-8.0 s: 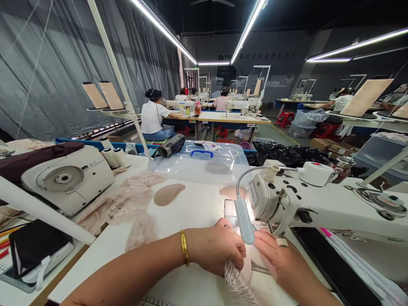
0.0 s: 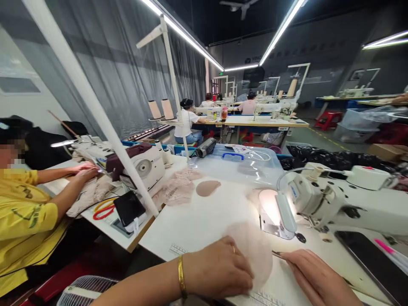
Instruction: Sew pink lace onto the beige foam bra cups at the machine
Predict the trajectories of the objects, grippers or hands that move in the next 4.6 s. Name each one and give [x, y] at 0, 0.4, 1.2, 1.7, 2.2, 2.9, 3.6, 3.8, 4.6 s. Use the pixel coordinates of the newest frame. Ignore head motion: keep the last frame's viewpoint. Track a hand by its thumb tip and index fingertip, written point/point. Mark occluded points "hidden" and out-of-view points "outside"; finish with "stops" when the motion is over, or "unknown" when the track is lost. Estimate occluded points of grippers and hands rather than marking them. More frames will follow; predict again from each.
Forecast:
pink lace piece: [247, 251] [254, 266] [237, 245] [237, 245] [237, 245] [237, 245] [237, 245] [237, 245] [243, 227]
beige foam bra cup: hidden hidden hidden hidden [222, 192] [243, 232] [249, 274] [261, 244] [262, 236]
beige foam bra cup: [255, 196] [255, 196] [255, 196] [237, 194] [217, 192] [221, 192] stops
left hand: [249, 287]/[246, 286] [239, 240]/[241, 229] [245, 194]/[248, 197] unknown

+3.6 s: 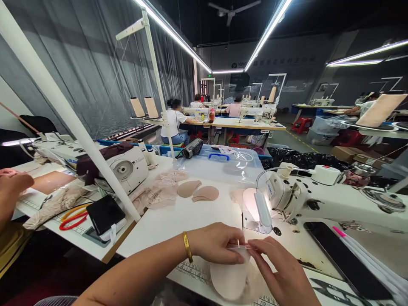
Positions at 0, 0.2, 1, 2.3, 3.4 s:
pink lace piece: [252, 279] [252, 279] [229, 223] [225, 218] [230, 204]
beige foam bra cup: [229, 272] [241, 241] [243, 233] [258, 236] [257, 236]
left hand: [242, 265]/[241, 252] [227, 243]/[217, 244] [234, 207]/[234, 211] [248, 233]/[246, 237] [254, 223]/[248, 225]
right hand: [254, 251]/[247, 245] [265, 248]/[260, 242] [261, 243]/[252, 244] [276, 241]/[262, 238] [275, 236]/[271, 242]

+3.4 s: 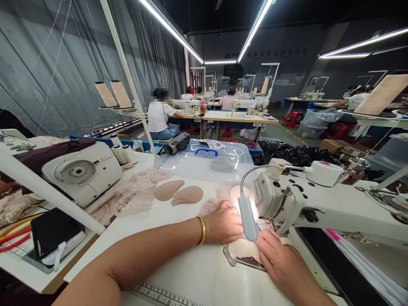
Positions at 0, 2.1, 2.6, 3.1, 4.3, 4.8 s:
pink lace piece: [214, 210] [209, 287] [214, 289] [237, 283] [262, 284] [253, 271]
beige foam bra cup: [244, 247] [222, 295] [225, 296] [241, 291] [256, 263] [252, 254]
left hand: [240, 231]/[234, 234] [211, 254]/[223, 251] [210, 251]/[226, 252] outside [236, 283]/[241, 280] [229, 252]/[230, 253]

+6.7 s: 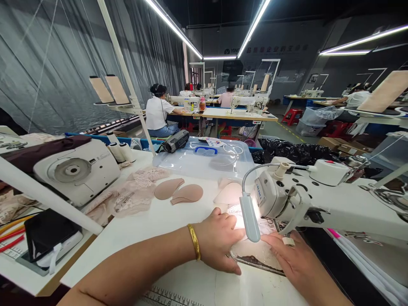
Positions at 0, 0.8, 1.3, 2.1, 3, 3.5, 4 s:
pink lace piece: [250, 238] [250, 241] [250, 239] [249, 236] [250, 239] [249, 235] [248, 229]
beige foam bra cup: [250, 244] [251, 243] [251, 241] [250, 238] [251, 240] [250, 237] [249, 230]
left hand: [237, 274]/[231, 243] [228, 231]/[233, 239] [230, 230]/[236, 237] [231, 232]/[231, 236] [236, 240]/[231, 240] [239, 253]/[235, 252] [240, 233]/[234, 236]
right hand: [274, 244]/[261, 241] [263, 247]/[252, 233] [261, 246]/[253, 231] [268, 241]/[265, 232] [270, 249]/[263, 241] [263, 257]/[256, 260] [261, 246]/[253, 239]

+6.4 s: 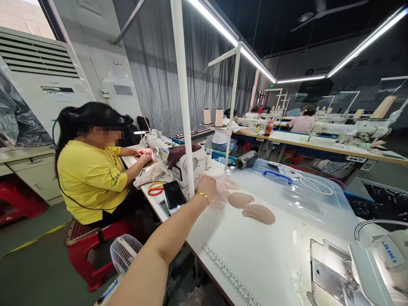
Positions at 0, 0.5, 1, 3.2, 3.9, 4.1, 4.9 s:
beige foam bra cup: [259, 213] [259, 213] [259, 213] [259, 213] [259, 213] [259, 213] [286, 229]
pink lace piece: [218, 192] [248, 230] [297, 302] [303, 281] outside outside [292, 277]
left hand: [225, 192]/[223, 184] [293, 293]/[292, 284] [310, 285]/outside [260, 222]/[269, 207] outside/[314, 274] outside/[300, 303] [289, 212]/[291, 216]

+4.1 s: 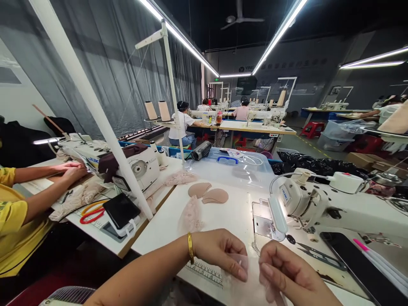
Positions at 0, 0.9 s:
beige foam bra cup: [215, 196] [235, 206]
pink lace piece: [250, 281] [241, 243]
left hand: [249, 274]/[246, 263] [232, 192]/[235, 194]
right hand: [261, 256]/[262, 268] [275, 227]/[263, 232]

